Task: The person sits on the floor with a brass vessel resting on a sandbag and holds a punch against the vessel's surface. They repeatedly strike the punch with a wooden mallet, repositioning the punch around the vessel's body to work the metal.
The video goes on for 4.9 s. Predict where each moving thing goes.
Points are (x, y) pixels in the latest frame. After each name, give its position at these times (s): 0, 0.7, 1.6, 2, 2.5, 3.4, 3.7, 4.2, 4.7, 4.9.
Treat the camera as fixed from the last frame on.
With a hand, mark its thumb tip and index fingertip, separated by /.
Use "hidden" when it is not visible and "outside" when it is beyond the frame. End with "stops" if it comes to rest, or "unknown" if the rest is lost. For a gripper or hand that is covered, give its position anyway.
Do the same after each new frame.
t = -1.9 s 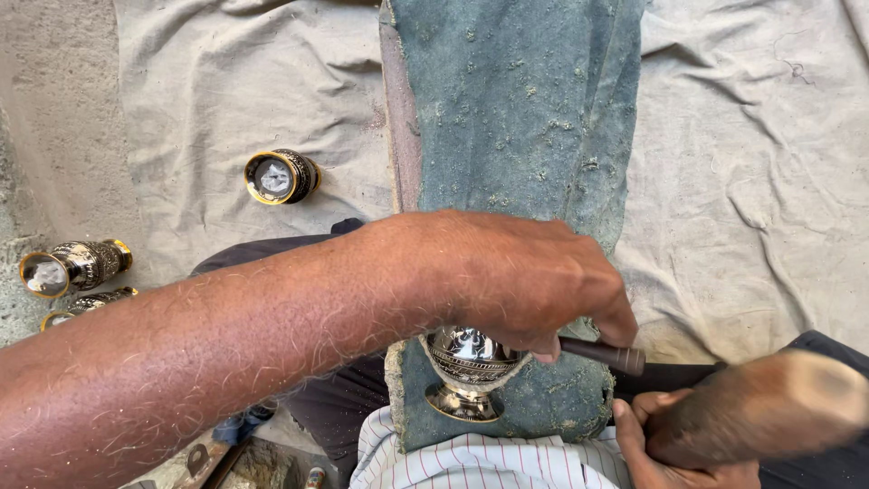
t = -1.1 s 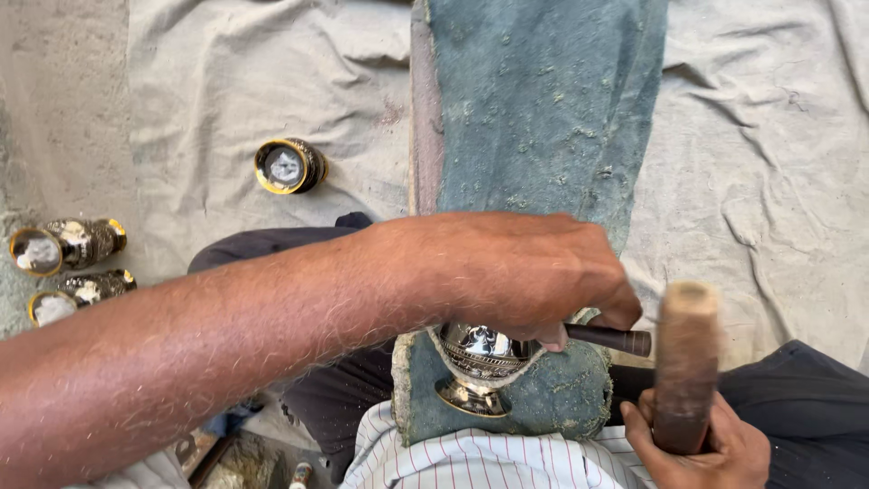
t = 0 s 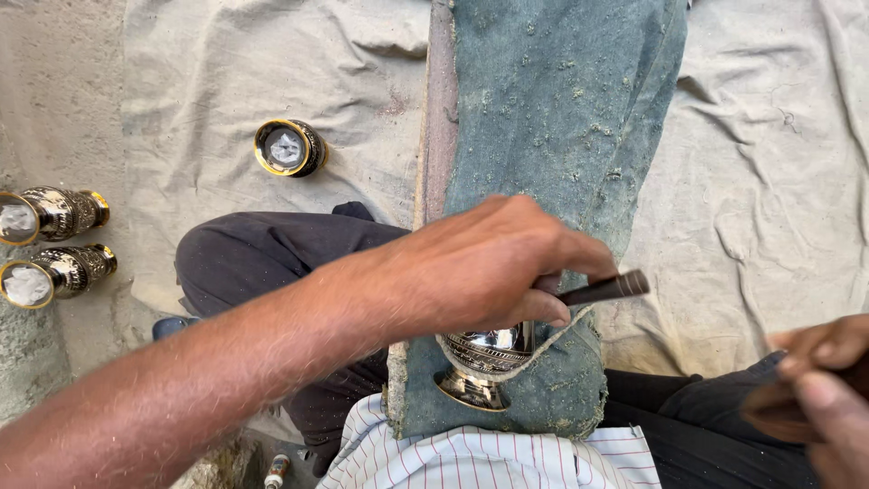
dark metal punch: (592, 292) (603, 345) (606, 299) (599, 275) (559, 238) (527, 225) (496, 224) (514, 230) (577, 261) (505, 207)
wooden mallet stick: (808, 401) (744, 434) (757, 422) (781, 346) (799, 196) (687, 171) (649, 83) (720, 79) (741, 257) (799, 316)
left hand: (563, 323)/(610, 270) (569, 350)/(631, 342) (568, 322)/(633, 291) (570, 308)/(627, 254) (544, 277)/(555, 230) (528, 263)/(528, 222) (516, 254)/(496, 231) (526, 265)/(507, 240) (570, 296)/(580, 249) (527, 251)/(520, 212)
right hand: (762, 374)/(781, 364) (657, 431)/(683, 459) (657, 392)/(696, 390) (682, 372)/(699, 367) (738, 306)/(772, 285) (761, 243)/(734, 166) (703, 177)/(694, 87) (729, 200)/(719, 125) (742, 351)/(776, 307) (697, 373)/(723, 315)

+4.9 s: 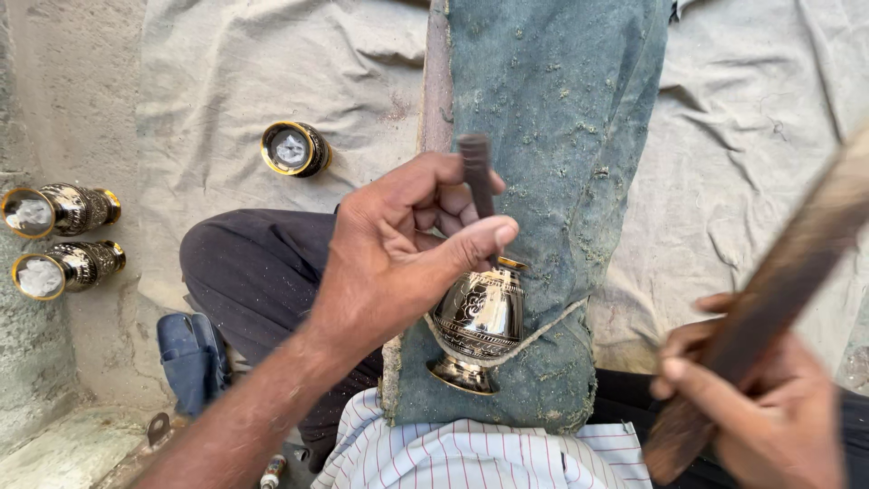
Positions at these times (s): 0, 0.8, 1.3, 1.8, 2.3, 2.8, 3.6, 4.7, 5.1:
dark metal punch: (481, 193) (488, 195) (532, 235) (589, 318) (591, 357) (595, 330) (596, 331) (586, 342) (584, 291)
wooden mallet stick: (767, 310) (555, 301) (668, 313) (719, 424) outside (748, 430) (783, 486) (764, 462) (704, 344)
left hand: (502, 237)/(496, 199) (506, 214)/(498, 186) (528, 274)/(532, 230) (549, 341)/(616, 313) (555, 360)/(628, 361) (556, 345)/(624, 324) (562, 352)/(613, 348) (551, 340)/(610, 347) (555, 320)/(618, 282)
right hand: (671, 365)/(697, 310) (521, 386)/(532, 334) (598, 389)/(628, 339) (609, 464)/(636, 472) (622, 448)/(652, 465) (648, 435)/(675, 442) (658, 431)/(706, 428) (643, 406)/(672, 408) (639, 383)/(667, 369)

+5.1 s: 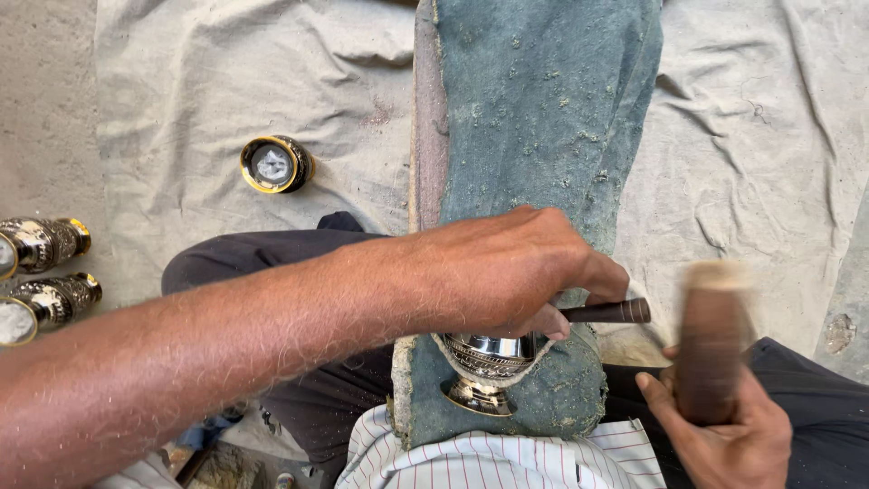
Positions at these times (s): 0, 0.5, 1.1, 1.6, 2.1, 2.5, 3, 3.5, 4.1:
dark metal punch: (597, 312) (578, 282) (540, 262) (491, 262) (583, 275) (591, 298) (546, 253) (521, 239) (471, 257)
wooden mallet stick: (710, 344) (719, 269) (697, 173) (623, 175) (799, 355) (709, 349) (733, 213) (668, 173) (575, 90)
left hand: (571, 344)/(631, 302) (555, 321)/(586, 261) (534, 302)/(538, 255) (513, 292)/(491, 276) (563, 314)/(598, 251) (559, 327)/(616, 284) (531, 293)/(547, 241) (525, 277)/(517, 225) (503, 278)/(469, 283)
right hand: (650, 386)/(675, 370) (689, 367)/(717, 300) (705, 278)/(718, 238) (691, 212)/(671, 146) (722, 361)/(766, 296) (640, 411)/(670, 394) (716, 310)/(751, 256) (738, 234)/(720, 153) (713, 162)/(655, 104)

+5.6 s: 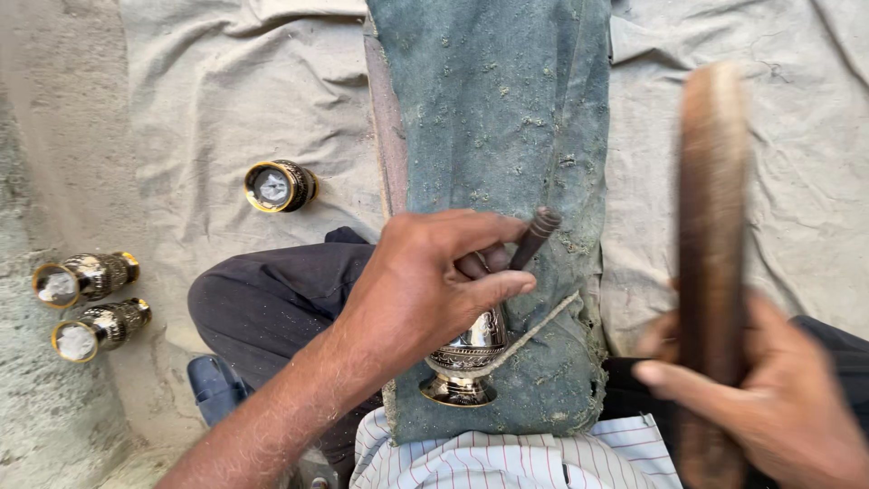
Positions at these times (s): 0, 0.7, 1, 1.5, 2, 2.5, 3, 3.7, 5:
dark metal punch: (528, 247) (534, 250) (554, 272) (549, 268) (523, 246) (511, 234) (532, 255) (541, 258) (528, 245)
wooden mallet stick: (711, 272) (704, 304) (730, 305) (647, 341) (708, 241) (746, 144) (688, 267) (761, 353) (703, 226)
left hand: (530, 288)/(521, 231) (521, 295)/(531, 240) (526, 292)/(548, 267) (526, 301)/(564, 245) (518, 283)/(526, 225) (518, 274)/(502, 242) (523, 290)/(532, 232) (525, 298)/(552, 232) (513, 288)/(521, 230)
right hand: (651, 373)/(681, 314) (671, 378)/(691, 337) (668, 395)/(689, 363) (627, 436)/(638, 402) (688, 346)/(705, 308) (715, 284)/(737, 263) (690, 380)/(695, 333) (673, 398)/(692, 386) (728, 341)/(739, 312)

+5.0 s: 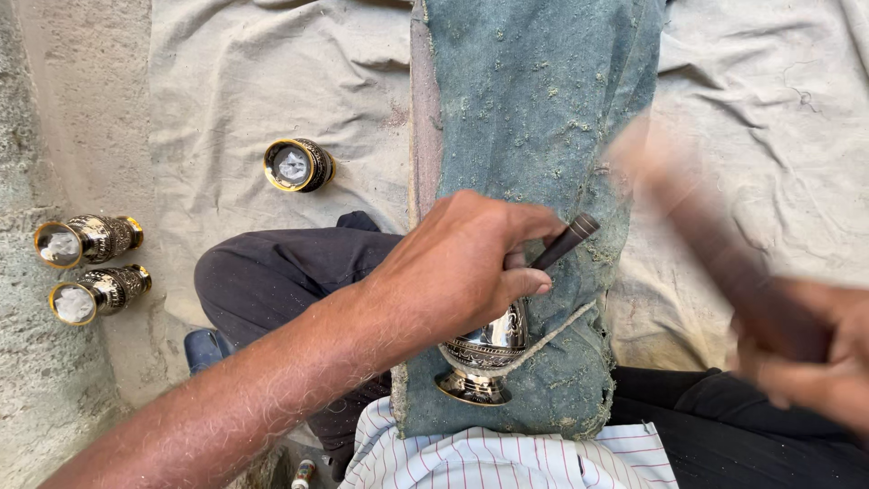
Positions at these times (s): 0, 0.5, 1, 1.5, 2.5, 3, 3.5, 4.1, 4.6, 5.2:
dark metal punch: (558, 249) (586, 305) (524, 236) (509, 234) (472, 267) (525, 250) (574, 291) (485, 250) (470, 254) (451, 282)
wooden mallet stick: (720, 244) (730, 353) (834, 366) (687, 182) (606, 190) (699, 176) (792, 303) (816, 245) (616, 134) (774, 35)
left hand: (540, 290)/(552, 233) (551, 339)/(606, 293) (523, 279)/(520, 244) (514, 273)/(509, 231) (499, 281)/(461, 284) (529, 292)/(521, 246) (558, 333)/(585, 276) (499, 286)/(476, 280) (495, 286)/(469, 276) (488, 299)/(456, 308)
right hand: (732, 360)/(745, 332) (691, 431)/(716, 411) (753, 359)/(793, 326) (748, 247)/(743, 185) (689, 177)/(619, 122) (746, 290)/(735, 202) (710, 400)/(747, 369) (716, 347)/(752, 327) (733, 182)/(689, 118) (678, 174)/(682, 136)

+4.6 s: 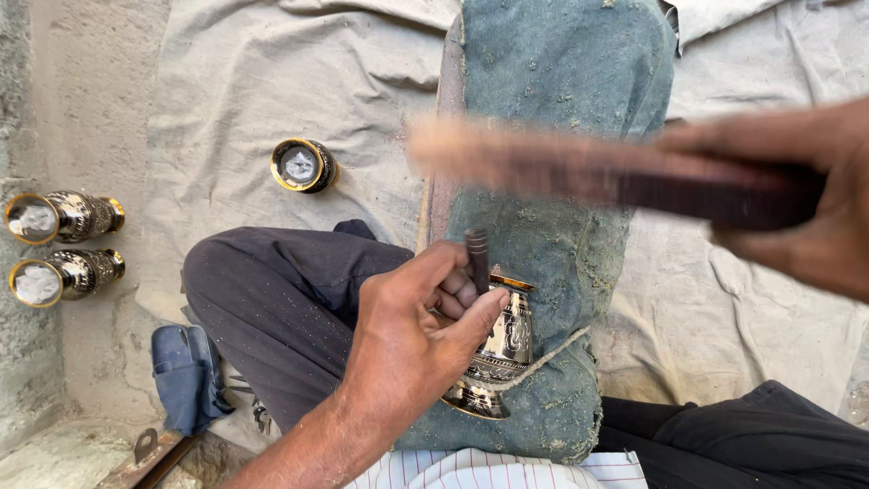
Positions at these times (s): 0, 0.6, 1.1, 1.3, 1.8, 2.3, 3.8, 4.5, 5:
dark metal punch: (479, 268) (460, 292) (484, 291) (505, 282) (554, 296) (584, 342) (526, 291) (544, 296) (581, 324)
wooden mallet stick: (618, 171) (768, 100) (577, 146) (623, 173) (732, 254) (685, 408) (766, 450) (675, 261) (783, 364)
left hand: (502, 301)/(477, 289) (496, 312)/(463, 319) (507, 314)/(473, 316) (523, 321)/(502, 288) (546, 339)/(544, 295) (554, 381)/(580, 336) (532, 325)/(509, 304) (543, 341)/(523, 307) (562, 362)/(578, 319)
right hand: (721, 226)/(686, 164) (675, 213)/(679, 179) (682, 222)/(658, 142) (694, 265)/(674, 186) (708, 387)/(715, 319) (677, 484)/(693, 423) (685, 437)/(712, 404) (697, 344)/(713, 324) (675, 443)/(700, 414)

